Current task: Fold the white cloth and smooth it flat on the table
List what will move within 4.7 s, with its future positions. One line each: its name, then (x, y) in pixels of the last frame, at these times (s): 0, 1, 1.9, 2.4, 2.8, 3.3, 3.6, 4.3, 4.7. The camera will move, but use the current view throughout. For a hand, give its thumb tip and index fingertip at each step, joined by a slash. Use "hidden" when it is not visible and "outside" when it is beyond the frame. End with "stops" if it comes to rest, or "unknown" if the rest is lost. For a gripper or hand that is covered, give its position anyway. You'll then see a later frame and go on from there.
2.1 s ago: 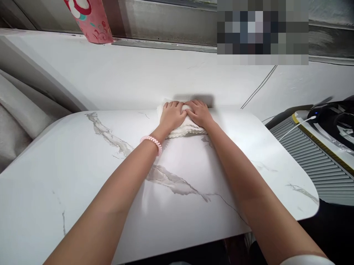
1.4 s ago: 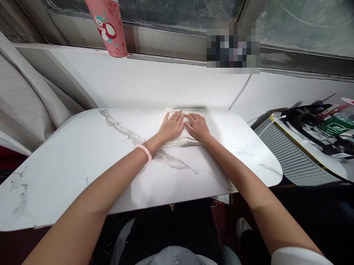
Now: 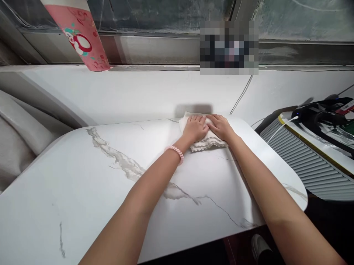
folded white cloth: (205, 133) (228, 152) (250, 163) (226, 133) (216, 128) (219, 141) (226, 176) (196, 176) (183, 139)
left hand: (207, 125)/(205, 118) (232, 144)/(225, 132) (257, 156)/(247, 141) (228, 125)/(226, 118) (219, 117)/(217, 113) (222, 131)/(217, 123) (234, 168)/(226, 150) (204, 168)/(202, 150) (185, 132)/(186, 123)
right hand: (208, 123)/(204, 117) (231, 140)/(224, 131) (253, 150)/(243, 140) (228, 122)/(224, 118) (220, 116)/(216, 112) (223, 129)/(217, 122) (232, 162)/(225, 149) (203, 160)/(198, 149) (187, 129)/(185, 124)

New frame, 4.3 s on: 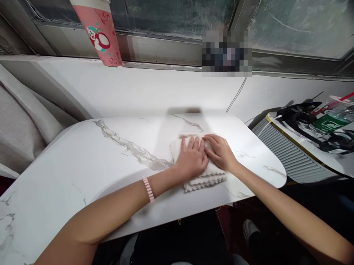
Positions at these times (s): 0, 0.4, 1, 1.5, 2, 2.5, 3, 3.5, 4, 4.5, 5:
folded white cloth: (199, 162) (186, 132) (180, 127) (176, 165) (150, 185) (145, 139) (136, 128) (131, 140) (99, 203) (77, 186) (99, 139)
left hand: (206, 155)/(203, 141) (188, 125)/(189, 118) (181, 118)/(180, 112) (179, 157)/(180, 143) (151, 173)/(154, 156) (147, 131)/(151, 123) (137, 119)/(141, 113) (130, 132)/(134, 124) (98, 192)/(110, 169) (86, 170)/(97, 152) (95, 127)/(101, 122)
right hand: (205, 148)/(200, 140) (190, 123)/(187, 119) (182, 116)/(180, 112) (182, 151)/(181, 142) (156, 166)/(153, 156) (151, 127)/(150, 123) (141, 117)/(141, 114) (136, 129)/(135, 124) (107, 184)/(109, 167) (87, 167)/(91, 158) (100, 130)/(105, 127)

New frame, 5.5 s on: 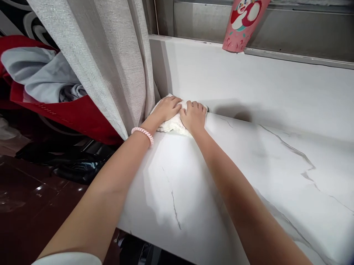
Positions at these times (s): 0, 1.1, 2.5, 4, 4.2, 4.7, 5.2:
folded white cloth: (178, 118) (161, 201) (212, 140) (258, 146) (257, 140) (274, 167) outside
left hand: (179, 104)/(182, 101) (163, 180)/(164, 160) (217, 127)/(216, 120) (267, 133)/(261, 125) (267, 130)/(261, 122) (282, 157)/(273, 143) (351, 255)/(319, 207)
right hand: (185, 109)/(186, 107) (169, 186)/(171, 164) (223, 132)/(220, 125) (273, 133)/(262, 126) (273, 131)/(263, 124) (292, 159)/(278, 146) outside/(340, 223)

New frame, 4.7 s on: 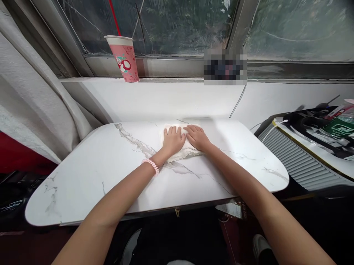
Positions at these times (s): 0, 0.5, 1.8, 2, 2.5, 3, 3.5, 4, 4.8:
folded white cloth: (184, 143) (205, 182) (197, 129) (197, 128) (200, 137) (221, 172) (232, 168) (208, 132) (202, 133)
left hand: (183, 134)/(180, 128) (208, 169)/(200, 154) (198, 119)/(197, 117) (198, 118)/(197, 116) (202, 126)/(200, 122) (227, 161)/(221, 148) (237, 160)/(233, 147) (209, 125)/(208, 121) (203, 125)/(202, 121)
right hand: (188, 134)/(183, 130) (211, 167)/(202, 156) (201, 119)/(198, 117) (201, 119)/(198, 117) (205, 126)/(201, 123) (228, 158)/(221, 148) (237, 154)/(229, 147) (210, 123)/(207, 121) (206, 124)/(203, 121)

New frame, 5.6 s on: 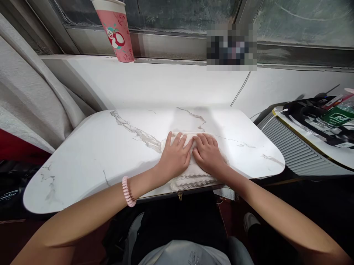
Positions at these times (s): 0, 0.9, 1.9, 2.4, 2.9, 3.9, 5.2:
folded white cloth: (192, 161) (170, 118) (158, 163) (145, 158) (140, 126) (123, 140) (106, 129)
left hand: (190, 151)/(193, 140) (165, 104)/(170, 105) (155, 151)/(157, 142) (142, 145)/(145, 137) (139, 116)/(142, 113) (119, 130)/(124, 123) (104, 119)/(109, 114)
right hand: (195, 147)/(191, 139) (172, 108)/(171, 107) (161, 150)/(161, 141) (147, 145)/(147, 138) (143, 116)/(143, 113) (123, 129)/(126, 124) (106, 118)/(109, 115)

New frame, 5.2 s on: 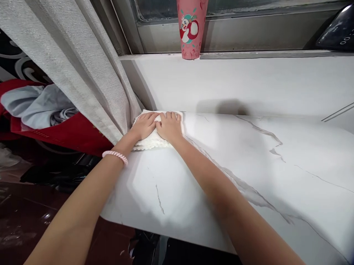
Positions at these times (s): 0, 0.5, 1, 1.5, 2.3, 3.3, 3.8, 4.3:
folded white cloth: (157, 131) (163, 123) (172, 141) (199, 199) (208, 132) (225, 142) (239, 172) (240, 163)
left hand: (156, 121)/(160, 115) (163, 114)/(167, 109) (168, 130)/(172, 122) (197, 182)/(195, 163) (210, 120)/(210, 115) (227, 131)/(226, 124) (243, 160)/(239, 149) (244, 150)/(242, 141)
right hand: (159, 121)/(161, 117) (167, 114)/(168, 111) (173, 130)/(173, 126) (205, 183)/(200, 167) (216, 121)/(211, 116) (233, 133)/(227, 125) (250, 162)/(240, 150) (252, 153)/(242, 142)

